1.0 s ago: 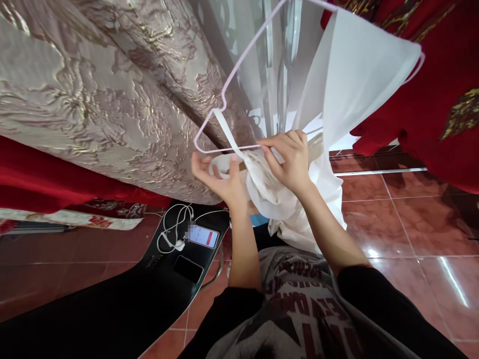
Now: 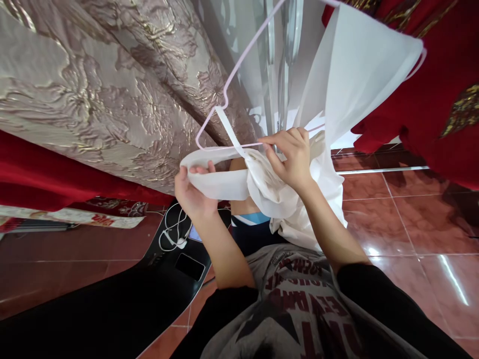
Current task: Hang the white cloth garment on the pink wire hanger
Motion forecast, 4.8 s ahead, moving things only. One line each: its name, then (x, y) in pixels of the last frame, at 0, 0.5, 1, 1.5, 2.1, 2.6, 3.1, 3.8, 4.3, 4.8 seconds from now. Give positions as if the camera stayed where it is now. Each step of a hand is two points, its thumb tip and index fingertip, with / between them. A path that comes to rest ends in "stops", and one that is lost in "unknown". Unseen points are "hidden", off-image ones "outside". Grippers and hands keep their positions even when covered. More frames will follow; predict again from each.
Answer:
pink wire hanger: (305, 130) (307, 131) (306, 130) (298, 132) (308, 134) (299, 133) (278, 138) (282, 135) (277, 137) (275, 137)
white cloth garment: (313, 175) (315, 175) (314, 175) (308, 176) (316, 175) (311, 175) (295, 181) (308, 178) (300, 180) (307, 177)
left hand: (185, 165)/(192, 171) (257, 156)/(243, 146) (247, 146)/(237, 145) (242, 150)/(244, 154) (204, 141)/(201, 137) (219, 148)/(227, 142) (210, 133)/(228, 145) (212, 130)/(231, 145) (206, 130)/(225, 144) (199, 127)/(219, 143)
right hand: (265, 145)/(260, 144) (267, 145)/(261, 145) (266, 145)/(261, 144) (264, 148)/(258, 145) (267, 148)/(259, 147) (261, 147)/(257, 145) (366, 93)/(373, 65) (355, 123)/(342, 151) (304, 148)/(321, 149) (392, 83)/(379, 97)

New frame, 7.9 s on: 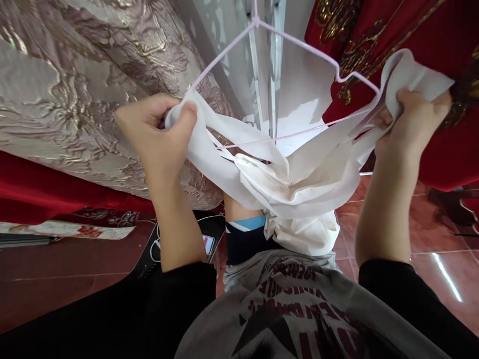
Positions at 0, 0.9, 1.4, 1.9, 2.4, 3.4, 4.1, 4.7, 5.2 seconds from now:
pink wire hanger: (275, 139) (277, 134) (278, 141) (276, 145) (278, 144) (279, 143) (280, 145) (285, 146) (288, 141)
white cloth garment: (296, 182) (285, 180) (277, 184) (276, 188) (278, 187) (291, 185) (296, 186) (299, 183) (286, 195)
left hand: (191, 110)/(191, 116) (212, 111)/(199, 127) (203, 154)/(183, 151) (231, 159)/(222, 154) (180, 123)/(176, 115) (206, 147)/(222, 159) (204, 145)/(224, 161) (203, 147)/(224, 160) (213, 148)/(231, 158)

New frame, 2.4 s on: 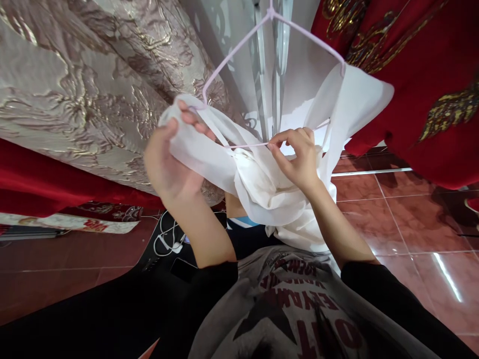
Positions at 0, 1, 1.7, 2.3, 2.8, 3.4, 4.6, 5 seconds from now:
pink wire hanger: (283, 140) (284, 139) (285, 141) (290, 141) (293, 136) (294, 137) (288, 131) (287, 129)
white cloth garment: (283, 182) (295, 181) (301, 181) (304, 178) (290, 190) (276, 187) (289, 173) (287, 174)
left hand: (188, 115)/(183, 107) (211, 142)/(227, 154) (209, 140)/(229, 156) (208, 141)/(228, 155) (217, 142)/(236, 153) (181, 143)/(191, 138) (210, 104)/(188, 129) unknown
right hand: (270, 146)/(271, 147) (387, 122)/(416, 102) (342, 126)/(343, 142) (444, 33)/(443, 24) unknown

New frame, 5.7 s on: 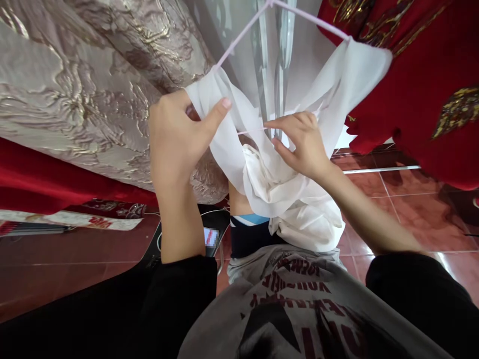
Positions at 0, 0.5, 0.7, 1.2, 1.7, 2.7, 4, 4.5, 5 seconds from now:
pink wire hanger: (288, 124) (291, 136) (292, 135) (289, 137) (290, 136) (284, 141) (292, 133) (295, 134) (299, 134)
white cloth garment: (288, 175) (285, 185) (287, 186) (285, 186) (284, 186) (281, 185) (300, 176) (299, 175) (308, 175)
left hand: (226, 102)/(211, 118) (254, 151)/(215, 138) (256, 142)/(221, 124) (262, 158)/(236, 147) (259, 155)/(251, 151) (154, 114)/(153, 103) (226, 139)/(238, 151) (225, 140)/(239, 152) (226, 142)/(235, 151)
right hand: (273, 141)/(264, 127) (274, 149)/(272, 143) (275, 146)/(272, 143) (274, 149)/(270, 144) (276, 147)/(270, 143) (277, 149)/(268, 146) (329, 126)/(328, 129) (352, 106)/(341, 120) unknown

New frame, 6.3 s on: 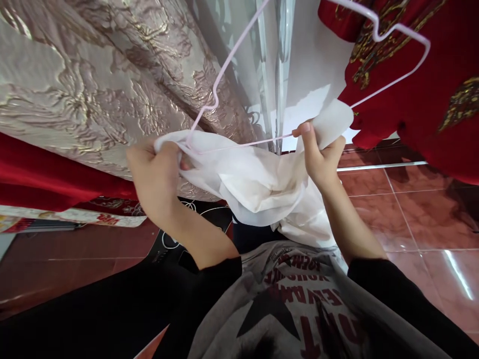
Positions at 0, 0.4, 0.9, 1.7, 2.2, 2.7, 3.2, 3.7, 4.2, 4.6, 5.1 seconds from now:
pink wire hanger: (303, 130) (309, 129) (308, 130) (298, 134) (298, 133) (305, 132) (316, 127) (311, 128) (284, 128) (282, 135) (288, 131)
white cloth garment: (273, 184) (277, 178) (278, 178) (273, 174) (271, 177) (283, 175) (281, 175) (273, 176) (281, 175) (287, 167) (287, 167)
left hand: (177, 155)/(186, 163) (174, 121)/(195, 133) (183, 118)/(200, 117) (176, 103)/(181, 106) (162, 127)/(164, 130) (215, 98)/(218, 122) (228, 127)/(210, 125) (199, 141)/(195, 136) (178, 135)/(183, 131) (167, 131)/(178, 131) (176, 134)/(181, 128)
right hand: (305, 126)/(293, 136) (307, 128)/(294, 136) (304, 130)/(291, 138) (299, 134)/(286, 138) (300, 133)/(287, 137) (302, 134)/(290, 139) (301, 134)/(289, 140) (299, 134)/(290, 142) (390, 96)/(371, 108) (389, 62)/(375, 72) (355, 66)/(380, 70)

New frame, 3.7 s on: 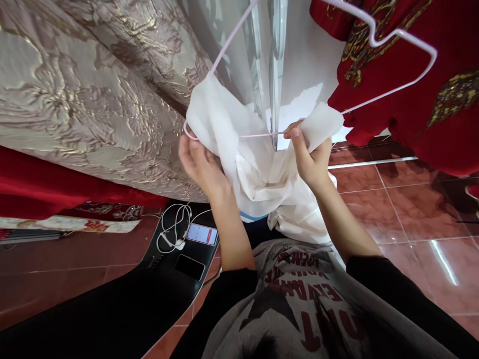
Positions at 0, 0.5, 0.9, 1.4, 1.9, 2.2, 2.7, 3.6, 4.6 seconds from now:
pink wire hanger: (307, 126) (280, 126) (278, 133) (284, 129) (288, 126) (291, 126) (290, 127) (291, 128) (284, 127)
white cloth garment: (271, 175) (278, 173) (285, 165) (285, 164) (285, 168) (288, 170) (286, 171) (290, 175) (299, 169)
left hand: (193, 141)/(189, 136) (171, 135)/(176, 130) (160, 130)/(171, 130) (169, 134)/(174, 127) (178, 133)/(178, 121) (200, 139)/(206, 133) (236, 141)/(229, 138) (173, 133)/(173, 122) (194, 133)/(217, 146)
right hand: (296, 132)/(286, 140) (382, 93)/(364, 105) (381, 59)/(367, 69) (349, 62)/(374, 66) (316, 85)/(302, 101) (284, 136)/(273, 129) (277, 133)/(273, 134) (279, 134)/(278, 136) (356, 114)/(333, 97)

